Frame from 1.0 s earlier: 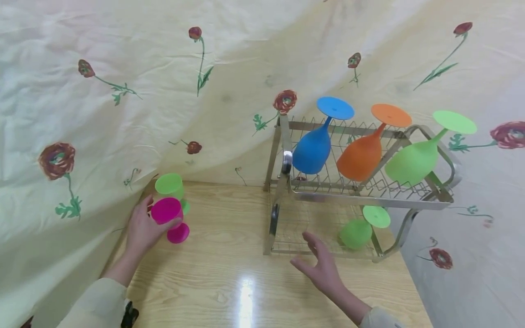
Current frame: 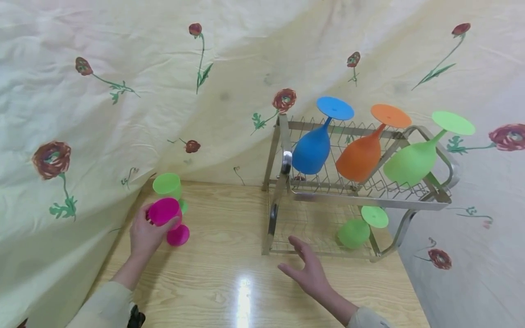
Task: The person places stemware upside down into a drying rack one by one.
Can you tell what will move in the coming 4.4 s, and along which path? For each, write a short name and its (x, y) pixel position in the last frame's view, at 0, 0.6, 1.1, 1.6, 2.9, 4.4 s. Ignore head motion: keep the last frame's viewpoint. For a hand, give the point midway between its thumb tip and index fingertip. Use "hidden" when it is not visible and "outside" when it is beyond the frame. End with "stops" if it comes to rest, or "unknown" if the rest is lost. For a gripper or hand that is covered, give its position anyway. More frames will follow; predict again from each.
pink plastic goblet: (168, 217) (187, 223) (213, 226) (226, 227) (226, 226) (243, 237)
left hand: (173, 211) (191, 213) (216, 215) (230, 217) (228, 213) (239, 234)
right hand: (294, 250) (274, 254) (254, 244) (245, 239) (243, 239) (266, 242)

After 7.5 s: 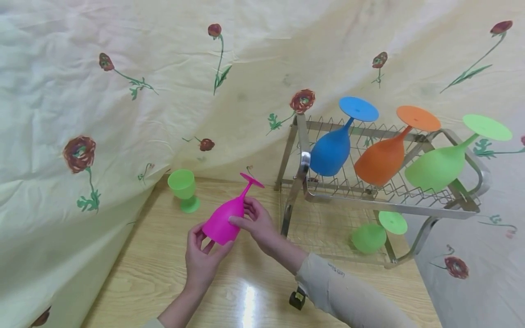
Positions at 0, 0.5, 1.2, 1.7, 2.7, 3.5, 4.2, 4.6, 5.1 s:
pink plastic goblet: (229, 219) (232, 225) (250, 246) (281, 249) (335, 235) (340, 227) (337, 232) (336, 231) (317, 228)
left hand: (227, 232) (232, 238) (235, 202) (295, 175) (314, 166) stops
right hand: (242, 208) (243, 215) (261, 238) (293, 244) (347, 231) (351, 222) (347, 230) (347, 231) (335, 227)

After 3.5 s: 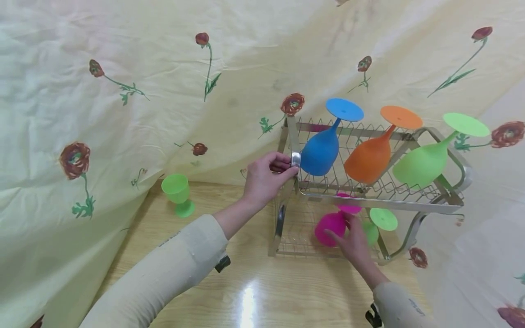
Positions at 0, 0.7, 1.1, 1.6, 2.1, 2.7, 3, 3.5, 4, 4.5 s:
pink plastic goblet: (333, 226) (331, 232) (329, 231) (311, 228) (304, 226) (320, 222) (330, 230) (333, 233) stops
right hand: (344, 221) (340, 229) (340, 230) (329, 226) (311, 224) (327, 223) (336, 224) (342, 229) (343, 232) (347, 234)

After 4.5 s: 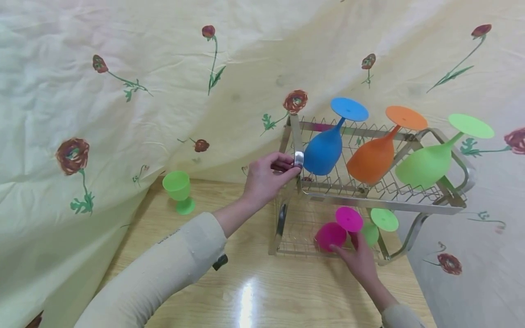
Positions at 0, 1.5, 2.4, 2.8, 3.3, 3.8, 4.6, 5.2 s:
light green plastic goblet: (179, 190) (180, 189) (180, 188) (184, 193) (196, 202) (213, 213) (225, 220) (227, 221)
left hand: (305, 166) (182, 179) (185, 183) (189, 186) (199, 194) (216, 202) (226, 209) (227, 211)
right hand: (348, 234) (308, 252) (297, 256) (290, 257) (287, 257) (261, 246) (243, 230) (245, 234)

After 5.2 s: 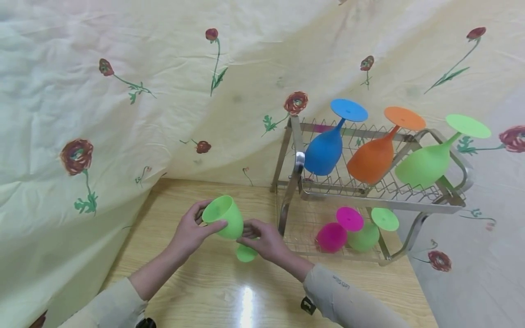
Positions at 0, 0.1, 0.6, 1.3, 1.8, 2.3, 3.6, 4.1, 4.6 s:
light green plastic goblet: (229, 222) (229, 222) (239, 234) (241, 239) (220, 216) (223, 208) (233, 230) (249, 253) (289, 253)
left hand: (228, 212) (227, 212) (237, 223) (236, 236) (211, 221) (218, 221) (219, 230) (239, 199) (301, 169)
right hand: (246, 235) (247, 236) (260, 243) (264, 241) (255, 230) (248, 213) (241, 225) (258, 248) (299, 249)

